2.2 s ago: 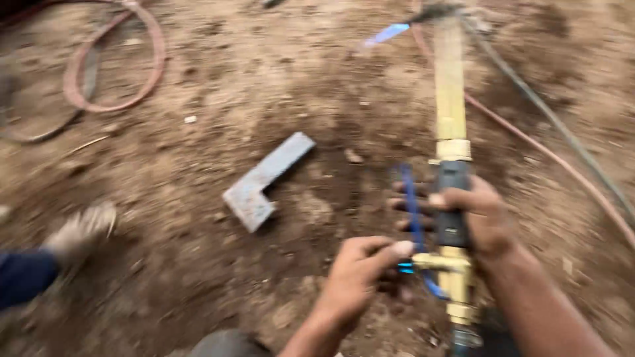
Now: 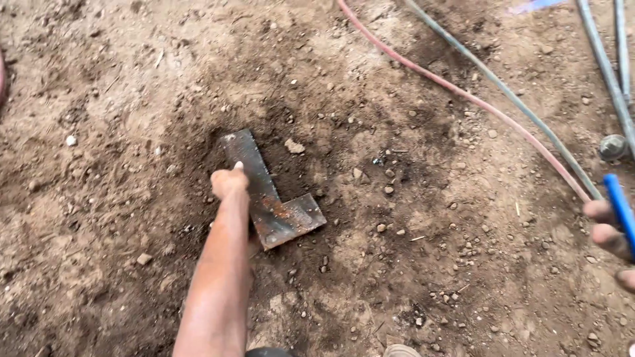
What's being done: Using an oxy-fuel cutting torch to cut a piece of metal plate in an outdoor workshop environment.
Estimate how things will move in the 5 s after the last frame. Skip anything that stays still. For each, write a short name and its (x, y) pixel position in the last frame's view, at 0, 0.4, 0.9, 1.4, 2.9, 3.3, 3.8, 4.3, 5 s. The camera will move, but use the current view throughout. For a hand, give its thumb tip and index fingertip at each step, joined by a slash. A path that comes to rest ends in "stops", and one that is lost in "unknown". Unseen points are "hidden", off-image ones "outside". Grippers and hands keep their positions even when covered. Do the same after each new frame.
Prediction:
brass oxy-fuel cutting torch: hidden (581, 185) (395, 189) (472, 196) (470, 190) (454, 193) (460, 185) (467, 195) (467, 185)
L-shaped rusty steel plate: (263, 195) (255, 184) (186, 212) (110, 237) (68, 254) (71, 252) stops
left hand: (244, 164)/(227, 177) (234, 163)/(224, 169) (144, 223)/(141, 222) (52, 271)/(38, 267) (14, 306)/(12, 308) (17, 306)/(6, 315) (21, 301)/(8, 315) (27, 303)/(14, 310) (29, 301)/(10, 317)

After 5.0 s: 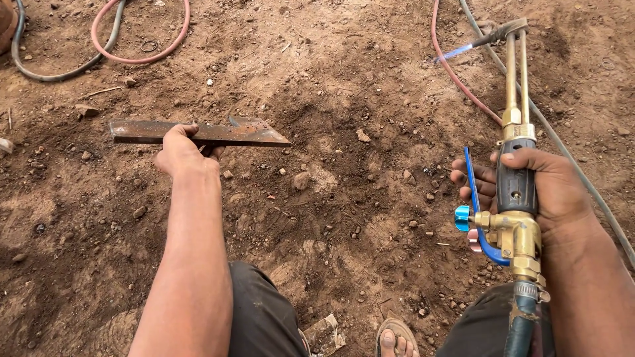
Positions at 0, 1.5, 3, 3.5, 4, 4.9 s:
brass oxy-fuel cutting torch: (518, 150) (520, 149) (519, 150) (518, 151) (551, 150) (610, 156)
L-shaped rusty steel plate: (208, 134) (211, 136) (210, 138) (211, 139) (205, 137) (229, 111)
left hand: (193, 130)/(172, 140) (194, 131)/(176, 140) (194, 133)/(180, 139) (195, 134)/(177, 142) (186, 132)/(179, 136) (199, 111)/(197, 115)
right hand: (506, 159)/(493, 156) (507, 158)/(495, 156) (507, 158)/(493, 156) (507, 159)/(493, 159) (530, 156)/(527, 150) (575, 155)/(585, 157)

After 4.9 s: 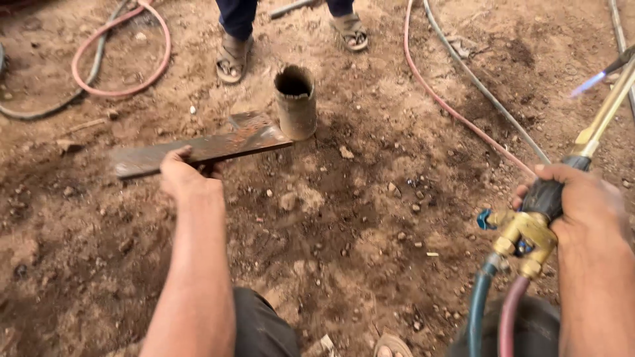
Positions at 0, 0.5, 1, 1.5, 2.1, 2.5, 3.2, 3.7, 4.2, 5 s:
brass oxy-fuel cutting torch: (573, 168) (601, 260) (586, 271) (506, 177) (365, 163) (330, 154) (364, 148) (356, 147) (342, 150) (334, 163)
L-shaped rusty steel plate: (213, 148) (271, 94) (285, 95) (284, 97) (281, 89) stops
left hand: (184, 150)/(182, 154) (251, 99)/(249, 103) (264, 97)/(258, 101) (263, 103)/(270, 112) (290, 132)/(286, 155) (316, 131)/(303, 143) (338, 219)/(348, 220) (325, 216)/(334, 209) (326, 145)/(321, 142) (337, 150)/(342, 158)
right hand: (541, 169)/(551, 170) (597, 231)/(569, 237) (627, 254)/(584, 259) (493, 187)/(490, 176) (351, 178)/(351, 168) (321, 173)/(316, 164) (356, 162)/(347, 153) (349, 163)/(341, 153) (330, 174)/(331, 160) (320, 187)/(333, 176)

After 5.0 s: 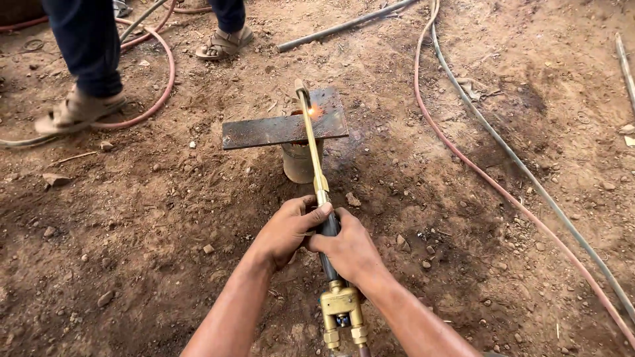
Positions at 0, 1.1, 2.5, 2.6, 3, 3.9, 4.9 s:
brass oxy-fuel cutting torch: (326, 216) (325, 217) (340, 198) (343, 190) (342, 195) stops
left hand: (330, 204)/(335, 211) (329, 206)/(331, 211) (332, 188)/(343, 191) (335, 186)/(345, 194) (342, 187)/(349, 197) (342, 191)/(346, 205) (340, 192)/(344, 207)
right hand: (311, 242)/(325, 227) (310, 235)/(321, 226) (335, 207)/(332, 203) (341, 206)/(337, 204) (338, 206)/(335, 207) (339, 211)/(335, 209) (338, 213)/(335, 209)

